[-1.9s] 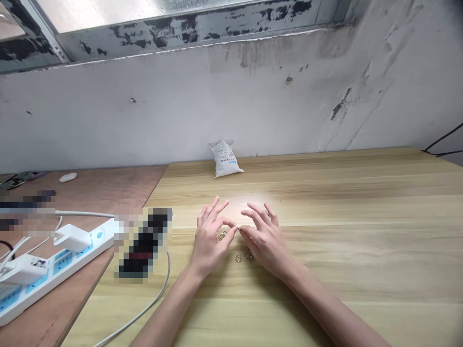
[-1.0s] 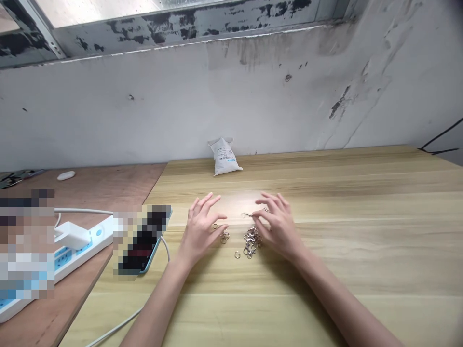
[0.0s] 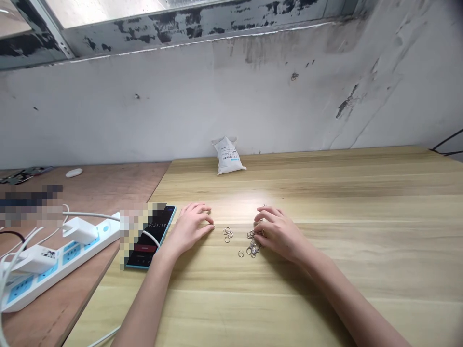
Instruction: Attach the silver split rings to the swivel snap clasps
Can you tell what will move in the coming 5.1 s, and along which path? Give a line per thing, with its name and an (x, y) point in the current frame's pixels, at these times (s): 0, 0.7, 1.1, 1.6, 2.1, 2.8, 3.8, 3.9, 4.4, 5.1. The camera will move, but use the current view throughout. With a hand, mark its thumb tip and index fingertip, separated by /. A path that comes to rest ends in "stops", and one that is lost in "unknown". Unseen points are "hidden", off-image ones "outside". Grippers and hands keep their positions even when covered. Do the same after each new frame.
silver split ring: hidden hidden hidden (217, 233) (227, 227) (239, 228) (238, 223) (234, 220) (240, 226) (243, 226)
left hand: (213, 225)/(212, 227) (221, 231)/(220, 231) (220, 230)/(219, 232) (220, 233)/(216, 234) (227, 225)/(228, 229) (237, 229)/(242, 231) (235, 226)/(241, 226) (231, 222)/(238, 222) (239, 227)/(247, 219) (243, 228)/(245, 230)
right hand: (257, 232)/(256, 236) (253, 231)/(254, 235) (252, 230)/(253, 234) (251, 232)/(252, 235) (250, 230)/(248, 234) (246, 232)/(237, 229) (245, 230)/(239, 230) (245, 228)/(240, 229) (245, 229)/(240, 229) (249, 227)/(245, 229)

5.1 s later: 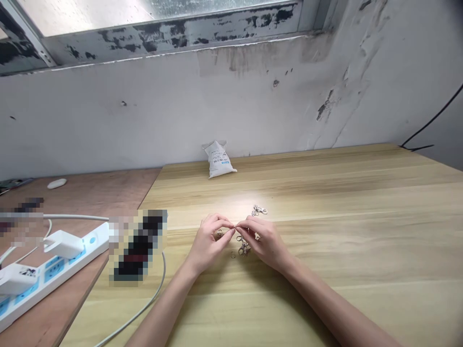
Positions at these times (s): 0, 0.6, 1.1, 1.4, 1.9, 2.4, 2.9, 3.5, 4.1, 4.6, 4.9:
left hand: (234, 230)/(237, 232) (227, 228)/(229, 229) (227, 230)/(229, 232) (229, 230)/(230, 233) (230, 231)/(229, 234) (229, 230)/(228, 234) stops
right hand: (239, 228)/(236, 231) (243, 225)/(235, 226) (244, 225)/(239, 217) (244, 224)/(244, 226) (241, 228)/(244, 232) (241, 228)/(241, 231) (241, 229)/(241, 232) (241, 229)/(241, 234) (244, 230)/(239, 236) (241, 229)/(241, 234) (242, 230)/(243, 234)

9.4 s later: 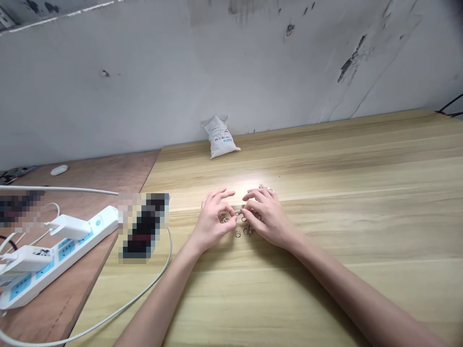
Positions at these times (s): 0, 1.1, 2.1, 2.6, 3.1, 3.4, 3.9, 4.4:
silver swivel snap clasp: (241, 212) (238, 209) (237, 212) (237, 211) (237, 208) (238, 208) (256, 197) hidden
left hand: (234, 216)/(234, 220) (232, 209)/(232, 212) (228, 209)/(229, 213) (229, 210)/(233, 214) (230, 209)/(231, 212) (230, 208)/(231, 213) (217, 206)/(219, 205) (223, 212)/(224, 214)
right hand: (245, 209)/(246, 217) (241, 211)/(237, 214) (241, 212)/(239, 216) (239, 213)/(235, 216) (241, 208)/(239, 213) (241, 209)/(241, 214) (258, 194)/(257, 197) (253, 208)/(252, 213)

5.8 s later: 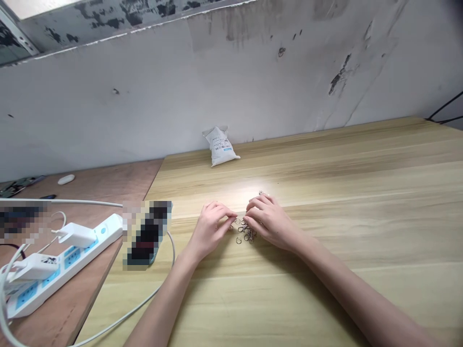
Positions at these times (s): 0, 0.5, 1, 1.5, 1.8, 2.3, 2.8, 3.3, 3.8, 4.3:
silver split ring: (236, 216) (240, 218) (245, 219) (240, 214) (241, 216) (239, 212) (239, 211) (238, 211) (238, 212) (239, 218)
silver swivel snap clasp: (245, 218) (243, 219) (249, 209) (244, 215) (244, 218) hidden hidden hidden hidden hidden
left hand: (235, 218)/(238, 220) (238, 221)/(243, 221) (248, 226)/(247, 222) (240, 217)/(241, 219) (240, 218)/(242, 217) (237, 212)/(240, 216) (238, 214)/(238, 213) (236, 211)/(238, 213) (238, 214)/(241, 217) (237, 218)/(240, 218)
right hand: (246, 218)/(247, 223) (244, 221)/(245, 226) (252, 208)/(251, 212) (247, 213)/(245, 217) (249, 220)/(243, 224) (249, 229)/(249, 230) (246, 220)/(246, 225) (244, 214)/(245, 217) (242, 216)/(241, 218) (244, 220)/(243, 222)

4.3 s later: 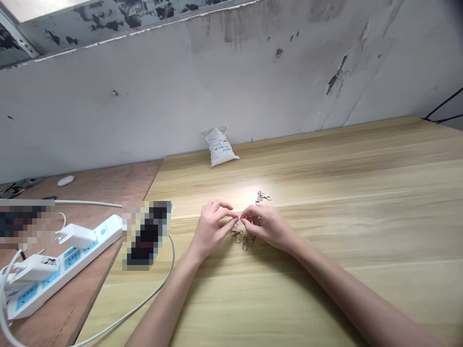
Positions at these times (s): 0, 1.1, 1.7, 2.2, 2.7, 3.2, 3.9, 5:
silver split ring: (238, 218) (235, 214) (235, 215) (235, 215) (236, 217) (233, 215) (231, 217) (236, 199)
silver swivel snap clasp: (242, 218) (246, 212) (257, 210) (257, 210) hidden hidden hidden hidden
silver swivel snap clasp: hidden (250, 236) (251, 238) (251, 232) (247, 214) (243, 200) (236, 206) (243, 197)
left hand: (236, 218)/(239, 218) (232, 217)/(233, 218) (231, 217)/(232, 219) (232, 217)/(234, 219) (234, 218)/(236, 220) (230, 216)/(231, 219) (229, 216)/(230, 219) (232, 201)/(235, 204)
right hand: (243, 220)/(242, 221) (250, 213)/(245, 216) (261, 239)/(257, 241) (260, 233)/(259, 235) (251, 219)/(249, 222) (251, 204)/(247, 198) (240, 203)/(243, 209) (250, 196)/(249, 199)

